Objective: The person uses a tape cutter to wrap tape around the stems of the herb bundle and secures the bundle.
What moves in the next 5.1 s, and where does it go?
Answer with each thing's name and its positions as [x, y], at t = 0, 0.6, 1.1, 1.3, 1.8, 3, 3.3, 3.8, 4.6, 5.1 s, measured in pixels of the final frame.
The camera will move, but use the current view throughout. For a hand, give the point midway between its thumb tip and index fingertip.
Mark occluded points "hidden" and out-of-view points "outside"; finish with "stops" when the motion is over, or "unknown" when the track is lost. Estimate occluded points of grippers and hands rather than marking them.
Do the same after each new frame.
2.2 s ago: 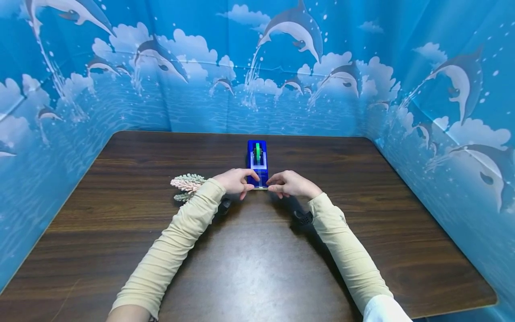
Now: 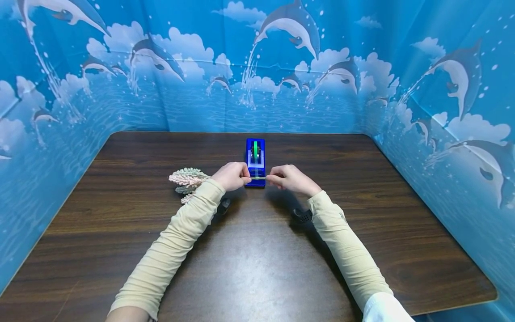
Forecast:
right hand: [264, 182] [263, 182] [263, 181] [263, 180] [265, 178] [259, 171] stops

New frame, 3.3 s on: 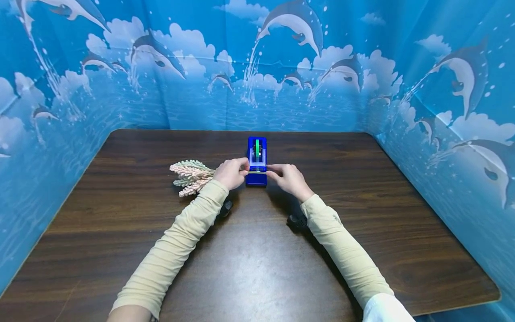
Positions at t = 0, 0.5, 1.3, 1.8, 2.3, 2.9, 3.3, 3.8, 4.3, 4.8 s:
pink and pale green herb bundle: [212, 175] [211, 177] [212, 181] [211, 181] [206, 179] [205, 177] [204, 177] [204, 176] [201, 172] [208, 152]
left hand: [240, 172] [240, 173] [241, 179] [242, 182] [239, 175] [240, 176] [240, 175] [240, 177] [235, 174] [232, 165]
right hand: [260, 169] [260, 170] [260, 174] [261, 172] [255, 173] [252, 173] [252, 174] [252, 178] [258, 178] [253, 182]

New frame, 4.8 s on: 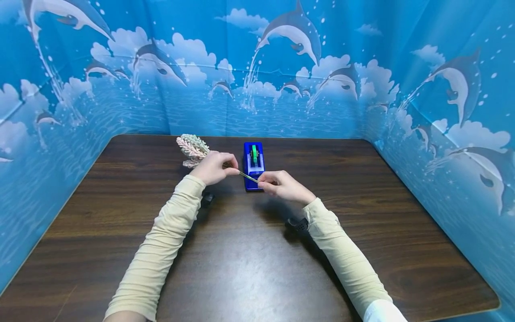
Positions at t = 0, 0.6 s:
pink and pale green herb bundle: [208, 157] [222, 145]
right hand: [253, 187] [237, 187]

